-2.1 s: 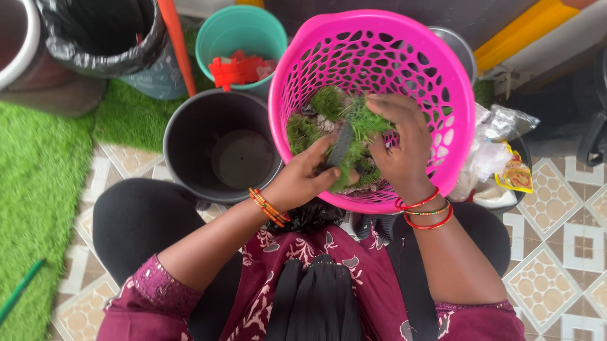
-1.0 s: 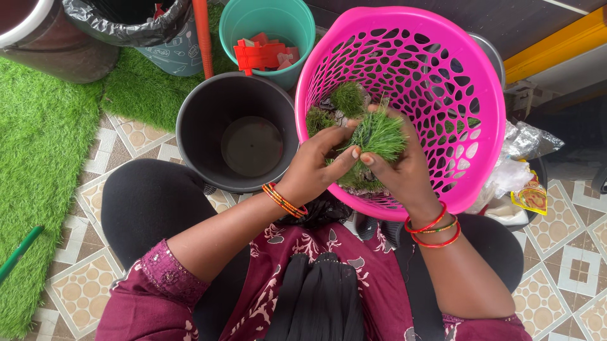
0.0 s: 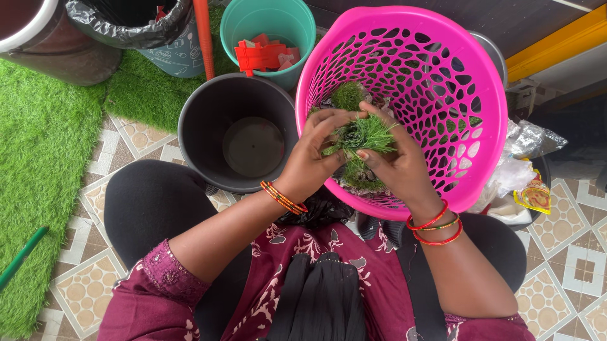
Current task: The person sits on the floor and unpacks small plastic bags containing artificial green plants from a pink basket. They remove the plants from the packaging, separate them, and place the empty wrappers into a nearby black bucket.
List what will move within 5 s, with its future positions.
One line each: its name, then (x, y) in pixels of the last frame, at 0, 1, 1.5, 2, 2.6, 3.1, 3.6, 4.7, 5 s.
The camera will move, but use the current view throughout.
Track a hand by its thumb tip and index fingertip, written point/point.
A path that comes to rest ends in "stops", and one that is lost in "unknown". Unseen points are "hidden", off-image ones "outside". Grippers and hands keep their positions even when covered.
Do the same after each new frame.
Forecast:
rolled strip of artificial grass: (364, 137) (357, 122) (363, 130) (361, 132) (363, 133) (365, 135) (375, 134) (364, 136) (378, 141)
left hand: (346, 157)/(352, 115) (346, 150)/(338, 109) (349, 156)/(348, 110) (347, 157)/(350, 109) (344, 158)/(351, 103) (349, 147)/(345, 129) (354, 160)/(359, 110) (344, 166)/(352, 101) (367, 174)/(361, 130)
right hand: (358, 153)/(368, 105) (378, 209)/(375, 178) (395, 274)/(399, 235) (388, 257)/(401, 212) (358, 158)/(365, 104) (374, 151)/(362, 139) (365, 153)/(374, 107) (358, 159)/(372, 111) (367, 152)/(393, 134)

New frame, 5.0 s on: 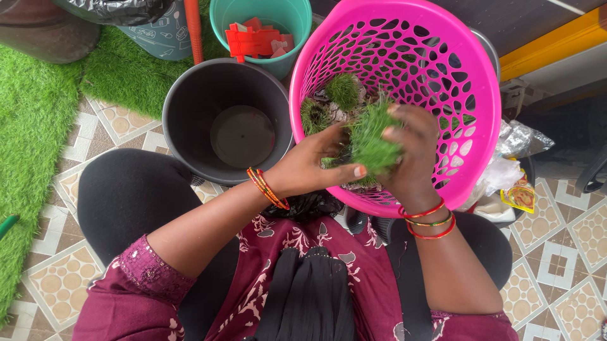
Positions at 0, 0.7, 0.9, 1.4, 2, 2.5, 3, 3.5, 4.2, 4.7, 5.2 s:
rolled strip of artificial grass: (374, 139) (368, 140) (379, 142) (362, 142) (365, 133) (426, 133) (452, 114) (378, 145) (362, 127) (385, 144) (441, 126)
left hand: (361, 173)/(356, 126) (344, 170)/(367, 108) (349, 161)/(347, 97) (359, 163)/(346, 135) (347, 164)/(348, 104) (354, 168)/(360, 141) (354, 152)/(348, 136) (351, 151)/(354, 137) (357, 167)/(343, 105) (359, 175)/(357, 99) (336, 152)/(350, 116)
right hand: (361, 149)/(390, 133) (358, 163)/(360, 114) (358, 167)/(373, 118) (366, 146)/(352, 132) (353, 162)/(367, 102) (462, 148)/(421, 94) (467, 137)/(458, 94) (369, 145)/(391, 135) (369, 168)/(393, 103) (364, 174)/(383, 107) (417, 149)/(446, 107)

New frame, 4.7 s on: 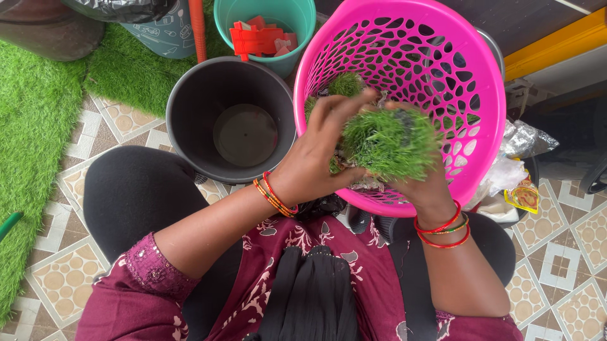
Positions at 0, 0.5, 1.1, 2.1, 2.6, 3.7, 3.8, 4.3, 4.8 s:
rolled strip of artificial grass: (390, 142) (446, 124) (408, 141) (380, 130) (374, 143) (381, 137) (383, 138) (373, 145) (372, 129)
left hand: (363, 174)/(362, 97) (340, 151)/(353, 115) (358, 166)/(367, 142) (360, 150)/(347, 107) (336, 130)/(345, 118) (353, 165)/(354, 103) (361, 165)/(353, 104) (365, 170)/(352, 115) (363, 159)/(352, 97)
right hand: (368, 173)/(388, 106) (422, 147)/(452, 106) (439, 130)/(447, 104) (392, 168)/(383, 117) (358, 159)/(396, 125) (373, 159)/(401, 120) (377, 157)/(409, 126) (366, 154)/(369, 160) (395, 167)/(421, 88)

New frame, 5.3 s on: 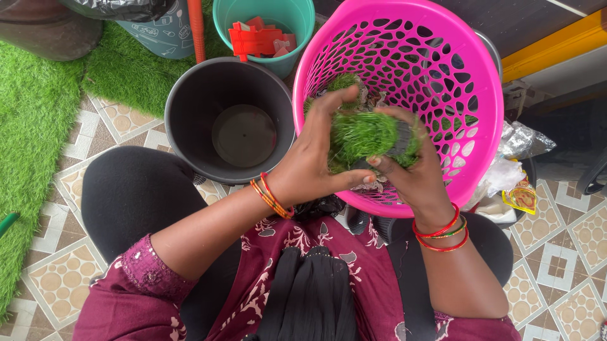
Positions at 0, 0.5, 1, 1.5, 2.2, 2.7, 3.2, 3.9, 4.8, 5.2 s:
rolled strip of artificial grass: (373, 139) (386, 144) (364, 143) (381, 151) (363, 139) (347, 135) (367, 150) (358, 147) (361, 149) (350, 150)
left hand: (367, 183)/(350, 97) (366, 180)/(364, 142) (363, 174)/(346, 120) (354, 183)/(368, 119) (356, 177)/(347, 83) (348, 140)/(336, 104) (361, 191)/(344, 86) (352, 146)/(347, 109) (352, 139)/(352, 110) (345, 134)/(345, 121)
right hand: (368, 158)/(385, 112) (376, 152)/(395, 140) (377, 207)/(423, 112) (369, 179)/(393, 110) (402, 128)/(390, 103) (347, 176)/(384, 100) (382, 144)/(388, 124) (350, 179)/(367, 123) (356, 188)/(395, 109) (367, 167)/(355, 147)

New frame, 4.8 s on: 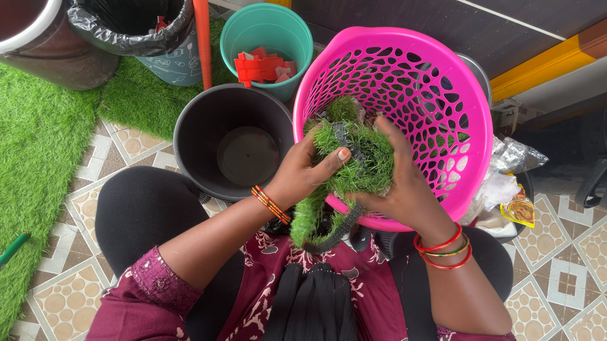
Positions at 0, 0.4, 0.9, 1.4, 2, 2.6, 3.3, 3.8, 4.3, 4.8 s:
rolled strip of artificial grass: (354, 161) (344, 162) (342, 173) (343, 201) (331, 220) (352, 170) (347, 166) (338, 157) (338, 150) (346, 163)
left hand: (345, 152)/(345, 126) (339, 147)/(339, 136) (312, 151)/(329, 122) (320, 140)/(329, 139) (348, 161)/(355, 150) (335, 188)/(353, 137) (325, 167)/(342, 130) (325, 161)/(322, 119) (335, 151)/(324, 122) (329, 164)/(331, 129)
right hand: (351, 197)/(383, 124) (362, 178)/(348, 159) (366, 191)/(386, 153) (363, 228)/(371, 173) (334, 245)/(340, 163) (363, 180)/(377, 143) (401, 159)/(396, 152) (385, 166)/(392, 155) (378, 166)/(380, 134) (380, 175)/(366, 146)

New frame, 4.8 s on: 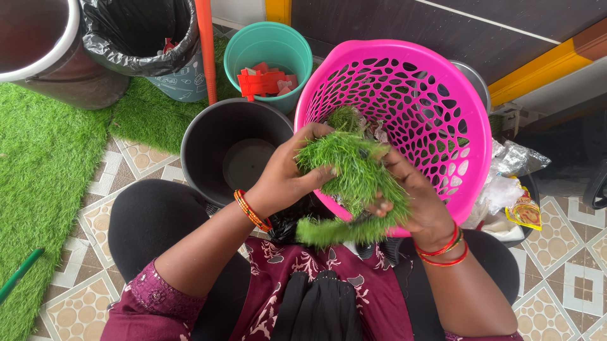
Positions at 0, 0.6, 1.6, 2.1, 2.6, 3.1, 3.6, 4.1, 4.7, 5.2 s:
rolled strip of artificial grass: (349, 170) (354, 169) (379, 195) (411, 178) (397, 166) (376, 171) (383, 173) (427, 156) (385, 177) (370, 175)
left hand: (332, 172)/(333, 138) (346, 172)/(337, 138) (343, 189)/(348, 136) (362, 192)/(358, 175) (357, 185)/(361, 167) (374, 209)/(353, 174) (355, 202)/(364, 135) (369, 197)/(376, 184) (356, 190)/(357, 159) (364, 189)/(356, 166)
right hand: (382, 181)/(368, 154) (368, 165)/(371, 151) (387, 219)/(392, 130) (409, 198)/(428, 108) (375, 171)/(429, 128) (371, 178)/(368, 184) (376, 209)/(387, 131) (430, 184)/(427, 132) (377, 181)/(390, 174) (385, 189)/(360, 172)

